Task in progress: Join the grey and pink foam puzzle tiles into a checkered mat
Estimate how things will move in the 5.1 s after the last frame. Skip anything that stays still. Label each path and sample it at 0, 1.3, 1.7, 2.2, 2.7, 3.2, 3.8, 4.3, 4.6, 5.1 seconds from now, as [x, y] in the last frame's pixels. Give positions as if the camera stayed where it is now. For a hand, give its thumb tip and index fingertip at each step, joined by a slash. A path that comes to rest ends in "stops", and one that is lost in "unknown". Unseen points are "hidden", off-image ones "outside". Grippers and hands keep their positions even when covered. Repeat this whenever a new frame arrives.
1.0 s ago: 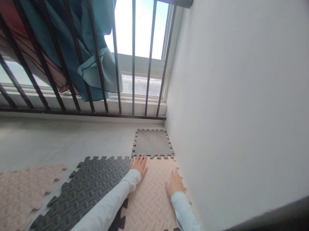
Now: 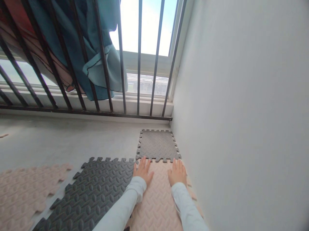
pink foam puzzle tile: [27, 192] [27, 192] [27, 192] [27, 192] [27, 192] [27, 192] [27, 192] outside outside [79, 132]
left hand: [151, 172]/[149, 161] [149, 169]/[143, 159] [148, 169]/[143, 160] [149, 170]/[148, 160] [150, 169]/[149, 160] [150, 171]/[149, 161] outside outside outside [86, 143]/[90, 137]
right hand: [172, 170]/[175, 160] [163, 167]/[158, 159] [161, 167]/[158, 160] [155, 166]/[153, 160] [157, 166]/[156, 160] [159, 169]/[159, 160] [153, 180]/[149, 169] [122, 211]/[123, 194] [121, 211]/[125, 194] [131, 204]/[130, 192]

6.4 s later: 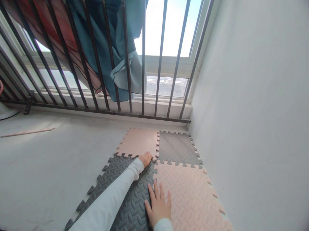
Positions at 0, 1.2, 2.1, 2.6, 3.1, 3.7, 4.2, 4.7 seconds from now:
left hand: [149, 158]/[151, 156] [155, 160]/[159, 154] [157, 152]/[159, 146] [159, 147]/[159, 141] [161, 140]/[159, 139] [160, 140]/[160, 136] [141, 159]/[143, 149] [135, 162]/[133, 153]

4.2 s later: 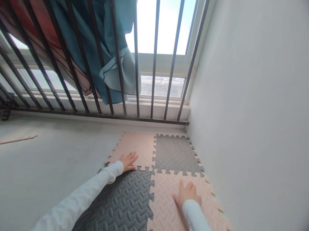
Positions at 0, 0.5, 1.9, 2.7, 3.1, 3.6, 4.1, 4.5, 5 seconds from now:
left hand: [135, 168]/[138, 156] [129, 172]/[127, 161] [114, 174]/[116, 163] [129, 175]/[132, 166] [144, 177]/[146, 167] [151, 180]/[149, 169] [153, 185]/[153, 171] [145, 184]/[147, 168] [124, 179]/[124, 167]

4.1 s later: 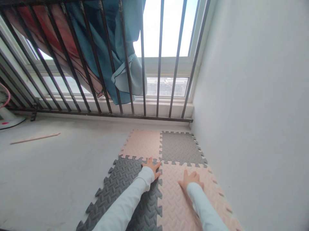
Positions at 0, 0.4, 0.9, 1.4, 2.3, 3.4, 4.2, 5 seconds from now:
left hand: [161, 174]/[160, 163] [154, 173]/[155, 161] [136, 169]/[135, 159] [125, 160]/[125, 155] [123, 163]/[125, 156] [138, 170]/[139, 160] [159, 178]/[158, 164] [169, 175]/[167, 164]

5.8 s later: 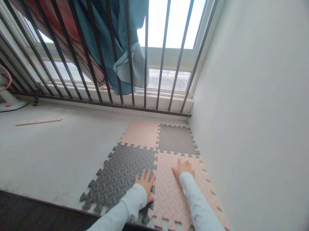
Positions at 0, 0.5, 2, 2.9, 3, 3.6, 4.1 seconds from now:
left hand: [154, 200]/[154, 175] [152, 201]/[154, 176] [121, 221]/[131, 189] [150, 229]/[152, 197] [149, 227]/[152, 197] [148, 223]/[150, 196] [149, 218]/[152, 197]
right hand: [172, 167]/[179, 159] [170, 194]/[171, 179] [167, 228]/[166, 207] [159, 230]/[159, 208] [160, 230]/[159, 207] outside/[159, 208] outside/[159, 208]

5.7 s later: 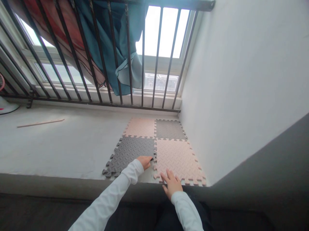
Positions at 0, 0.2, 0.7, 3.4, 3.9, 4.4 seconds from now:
dark grey foam puzzle tile: [131, 154] [131, 152] [131, 154] [126, 169] [121, 171] [91, 157]
left hand: [149, 163]/[152, 161] [146, 158]/[151, 155] [148, 161]/[152, 159] [136, 138]/[136, 138] [126, 190]/[134, 182] [82, 175]/[95, 163]
right hand: [165, 187]/[161, 174] [165, 187]/[161, 174] [162, 181]/[160, 173] unknown

